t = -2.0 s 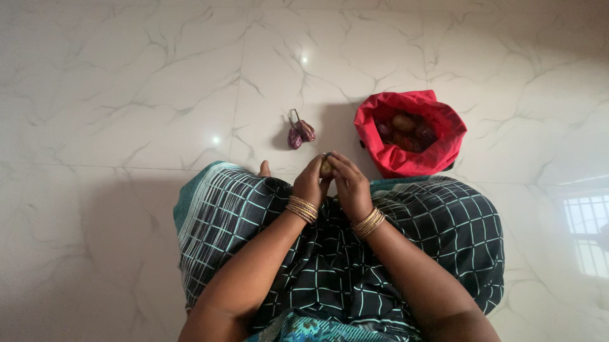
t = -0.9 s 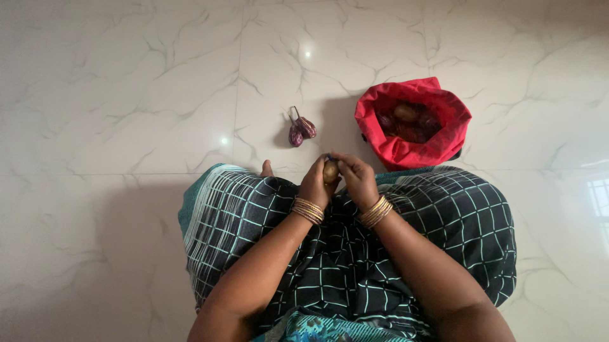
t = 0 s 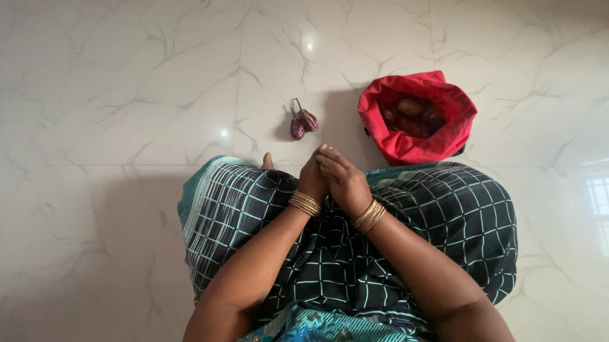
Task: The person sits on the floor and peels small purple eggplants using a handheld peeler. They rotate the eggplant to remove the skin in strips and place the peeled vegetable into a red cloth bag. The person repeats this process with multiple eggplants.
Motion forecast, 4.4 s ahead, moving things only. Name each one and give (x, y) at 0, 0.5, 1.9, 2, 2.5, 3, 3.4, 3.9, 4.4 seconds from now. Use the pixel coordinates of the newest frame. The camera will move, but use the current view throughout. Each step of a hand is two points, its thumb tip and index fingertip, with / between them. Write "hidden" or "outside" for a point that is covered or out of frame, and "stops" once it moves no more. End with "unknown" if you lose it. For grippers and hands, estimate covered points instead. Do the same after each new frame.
brown potato: (324, 157) (323, 158) (322, 166) (321, 166) (320, 167) (328, 167) (317, 161) (324, 169) (324, 169)
left hand: (335, 160)/(327, 143) (332, 163)/(322, 141) (336, 169)/(325, 159) (335, 165)/(325, 156) (336, 168)/(324, 160) (341, 175)/(333, 158) (300, 149)/(320, 154) (306, 148)/(326, 161) (308, 147)/(327, 160)
right hand: (329, 169)/(321, 157) (330, 173)/(322, 161) (333, 168)/(325, 152) (330, 171)/(322, 155) (332, 168)/(323, 154) (338, 159)/(330, 150) (321, 180)/(310, 164) (331, 165)/(324, 150) (331, 167)/(323, 152)

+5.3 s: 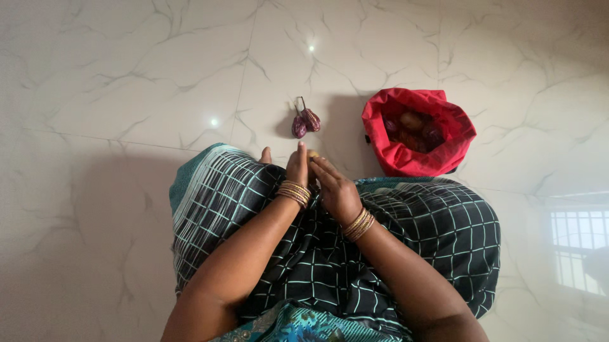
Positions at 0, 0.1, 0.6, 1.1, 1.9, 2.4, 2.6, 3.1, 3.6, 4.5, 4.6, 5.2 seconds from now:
brown potato: (312, 159) (320, 170) (315, 161) (314, 164) (326, 170) (326, 173) (320, 166) (322, 166) (326, 168) (309, 158) (313, 161) (316, 165)
small blue peeler: (312, 161) (323, 155) (320, 156) (318, 157) (334, 162) (331, 164) (329, 168) (330, 167) (332, 162) (315, 159) (318, 158) (322, 158)
left hand: (299, 142)/(315, 158) (309, 148)/(321, 161) (302, 146)/(316, 157) (301, 144)/(312, 157) (324, 151)/(324, 164) (321, 152)/(321, 163) (313, 150)/(315, 161) (315, 148)/(319, 160) (323, 153)/(326, 166) (298, 141)/(308, 152) (303, 142)/(314, 156) (310, 146)/(315, 155)
right hand: (324, 180)/(314, 163) (331, 173)/(322, 157) (327, 182)/(315, 163) (326, 177)/(319, 161) (335, 165)/(331, 151) (334, 170)/(330, 155) (329, 171)/(326, 157) (330, 169)/(327, 154) (333, 167)/(330, 151) (321, 177)/(314, 164) (324, 174)/(318, 161) (327, 172)/(323, 159)

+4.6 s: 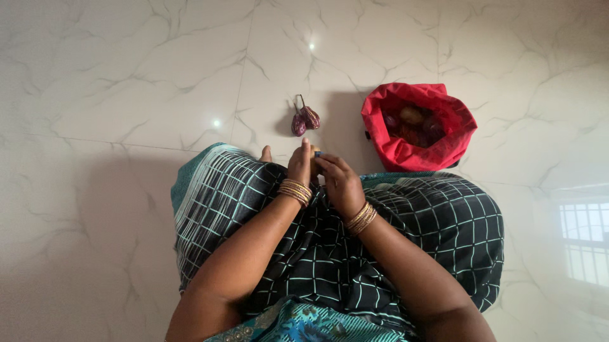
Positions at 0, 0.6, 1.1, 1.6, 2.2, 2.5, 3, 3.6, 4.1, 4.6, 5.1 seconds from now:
left hand: (304, 139)/(315, 153) (311, 143)/(316, 152) (305, 142)/(310, 146) (295, 140)/(301, 143) (298, 142)/(304, 147) (316, 146)/(320, 149) (315, 146)/(322, 152) (309, 144)/(318, 152) (309, 145)/(323, 158) (312, 145)/(323, 156) (309, 142)/(318, 151)
right hand: (325, 171)/(319, 158) (328, 169)/(324, 156) (327, 171)/(322, 159) (319, 176)/(312, 165) (320, 175)/(311, 164) (334, 163)/(328, 151) (336, 163)/(330, 150) (333, 163)/(328, 151) (331, 167)/(326, 153) (333, 166)/(326, 153) (329, 167)/(322, 155)

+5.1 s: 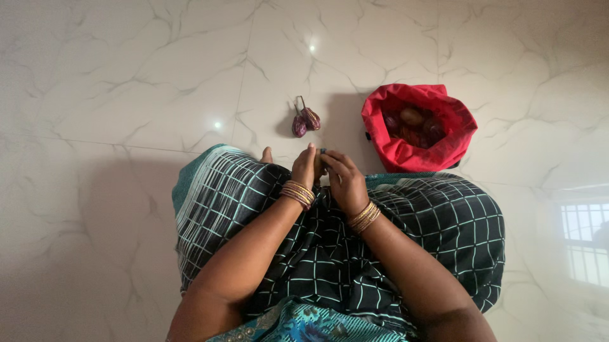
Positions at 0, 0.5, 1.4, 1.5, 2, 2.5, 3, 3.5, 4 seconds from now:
brown potato: (318, 162) (317, 163) (304, 152) (305, 151) (310, 153) (316, 155) (318, 154) (323, 157) (330, 162)
small blue peeler: (324, 153) (321, 154) (313, 160) (313, 161) (320, 163) (332, 163) (334, 163) (340, 159) (342, 155)
left hand: (310, 142)/(319, 151) (311, 146)/(316, 155) (294, 142)/(304, 145) (294, 141)/(304, 143) (299, 142)/(308, 145) (305, 142)/(315, 143) (309, 143)/(316, 144) (319, 146)/(321, 148) (326, 150)/(327, 150)
right hand: (329, 167)/(323, 155) (329, 170)/(321, 157) (321, 175)/(313, 165) (320, 176)/(312, 165) (325, 172)/(320, 160) (329, 168)/(327, 152) (331, 166)/(330, 151) (334, 162)/(333, 149) (341, 159)/(340, 147)

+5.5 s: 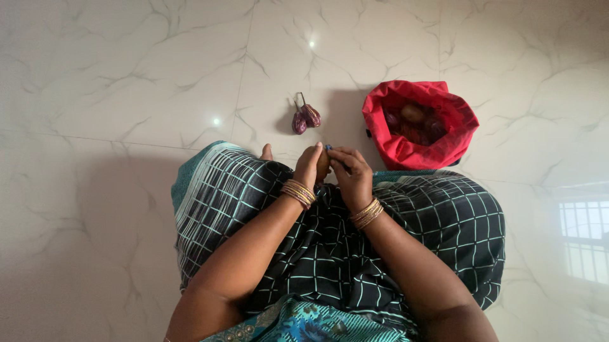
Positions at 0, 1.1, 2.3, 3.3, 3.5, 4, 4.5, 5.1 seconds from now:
brown potato: (323, 162) (321, 160) (315, 154) (325, 156) (311, 148) (313, 150) (313, 154) (312, 155)
small blue peeler: (331, 152) (330, 150) (323, 153) (335, 147) (319, 156) stops
left hand: (315, 143)/(323, 153) (312, 141)/(320, 149) (307, 140)/(312, 143) (313, 142)/(320, 143) (300, 136)/(307, 136) (305, 139)/(310, 138) (305, 138)/(310, 144) (305, 140)/(309, 145)

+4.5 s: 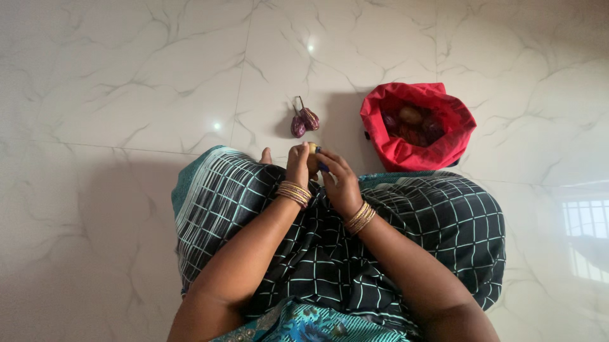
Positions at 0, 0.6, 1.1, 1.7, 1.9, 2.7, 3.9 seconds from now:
brown potato: (312, 158) (311, 158) (312, 159) (317, 164) stops
left hand: (304, 142)/(309, 147) (304, 144)/(308, 149) (306, 144)/(310, 146) (311, 149)/(316, 154) (317, 150)/(323, 160) (314, 151)/(320, 153) (312, 149)/(316, 151)

